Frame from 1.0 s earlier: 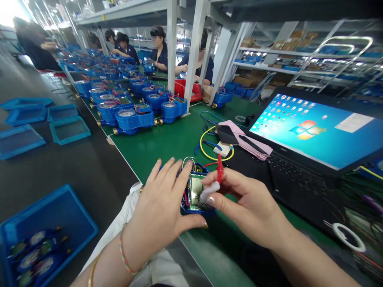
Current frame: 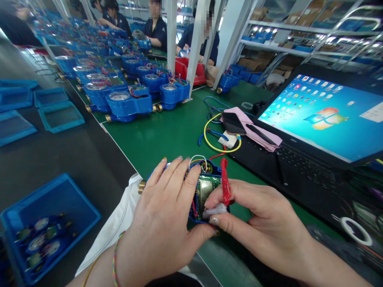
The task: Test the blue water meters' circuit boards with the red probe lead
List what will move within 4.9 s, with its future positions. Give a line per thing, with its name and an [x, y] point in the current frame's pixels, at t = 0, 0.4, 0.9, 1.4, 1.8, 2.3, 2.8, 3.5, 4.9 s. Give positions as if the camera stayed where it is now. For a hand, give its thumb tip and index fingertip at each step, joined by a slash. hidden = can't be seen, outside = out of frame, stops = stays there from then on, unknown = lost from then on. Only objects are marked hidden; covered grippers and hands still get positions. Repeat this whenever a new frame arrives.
left hand: [213, 221]/[201, 169] [212, 220]/[201, 170] [209, 215]/[202, 171] [198, 213]/[196, 171] [186, 197]/[196, 169] [191, 204]/[197, 172] [198, 209]/[198, 168] [212, 215]/[202, 170] [203, 211]/[196, 169]
right hand: [209, 212]/[209, 213] [210, 209]/[208, 212] [211, 211]/[208, 216] [205, 209]/[208, 214] [208, 204]/[208, 214] [207, 209]/[209, 214] [209, 206]/[211, 214] [208, 205]/[208, 215] [207, 204]/[211, 213]

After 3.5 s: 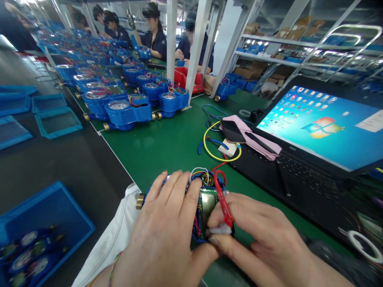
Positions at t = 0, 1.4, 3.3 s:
red probe lead: [227, 222] [225, 221] [257, 185]
black smartphone: [232, 131] [232, 131] [224, 116]
left hand: [216, 236]/[204, 185] [206, 230]/[198, 183] [201, 232]/[199, 181]
right hand: [213, 227]/[213, 238] [212, 225]/[216, 236] [219, 121]/[224, 126]

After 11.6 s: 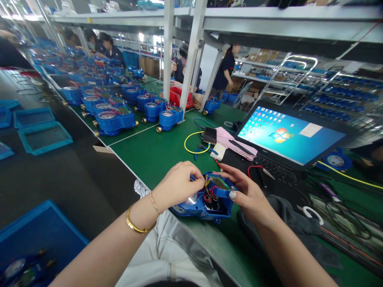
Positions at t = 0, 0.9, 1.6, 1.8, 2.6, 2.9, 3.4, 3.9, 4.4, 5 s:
blue-handled cutting pliers: [202, 148] [202, 148] [202, 148] [202, 148] [202, 148] [202, 148] [204, 150] [244, 186] [254, 205] [275, 286]
left hand: [201, 182]/[203, 187] [203, 183]/[203, 187] [196, 174]/[202, 176] [199, 170]/[197, 177] [198, 182]/[196, 187] [198, 182]/[201, 185] [200, 184]/[200, 189] [198, 187]/[201, 184] [200, 183]/[196, 182] [201, 184]/[197, 181]
right hand: [228, 193]/[220, 167] [224, 200]/[219, 168] [222, 204]/[219, 170] [222, 204]/[219, 170] [225, 180]/[217, 164] [207, 151]/[210, 148] [206, 148]/[209, 145] [254, 174]/[245, 177] [255, 220]/[252, 193] [287, 279]/[233, 257]

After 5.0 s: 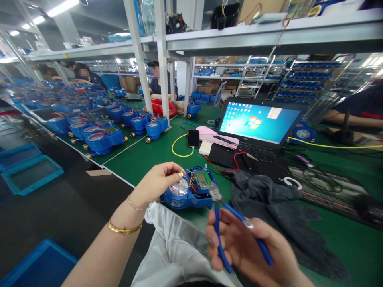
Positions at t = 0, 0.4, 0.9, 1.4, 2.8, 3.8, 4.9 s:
blue water meter with open circuit board: [189, 191] [191, 190] [192, 190] [189, 191] [196, 185] [186, 188] [197, 187]
red probe lead: [247, 153] [247, 153] [247, 153] [247, 153] [247, 150] [243, 161] [218, 159]
blue-handled cutting pliers: [226, 219] [195, 216] [192, 210] [243, 185] [268, 188] stops
left hand: [187, 176]/[184, 175] [187, 176]/[184, 175] [186, 176]/[184, 175] [177, 178]/[178, 180] [200, 198]/[191, 167] [228, 180]/[226, 194] [212, 194]/[195, 167]
right hand: [248, 223]/[213, 222] [198, 201]/[177, 218] [193, 197]/[176, 209] [242, 198]/[238, 183] [243, 151]/[244, 150] [231, 169]/[227, 167] [213, 176]/[211, 173]

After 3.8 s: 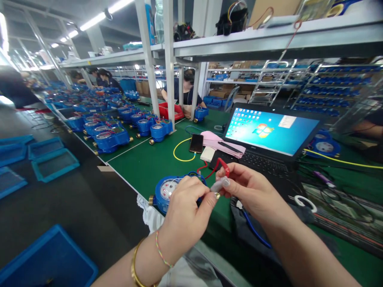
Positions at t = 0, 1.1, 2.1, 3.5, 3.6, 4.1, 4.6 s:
blue water meter with open circuit board: [175, 195] [190, 195] [189, 195] [188, 194] stops
red probe lead: [225, 175] [211, 173] [205, 175] [191, 171] stops
left hand: [219, 192]/[216, 208] [204, 205]/[192, 174] [196, 208]/[194, 178] [195, 209]/[196, 181] [196, 209]/[196, 182] [196, 209]/[196, 182] [194, 205]/[196, 179]
right hand: [221, 181]/[220, 178] [206, 186]/[205, 183] [203, 188]/[203, 191] [198, 197]/[195, 196] stops

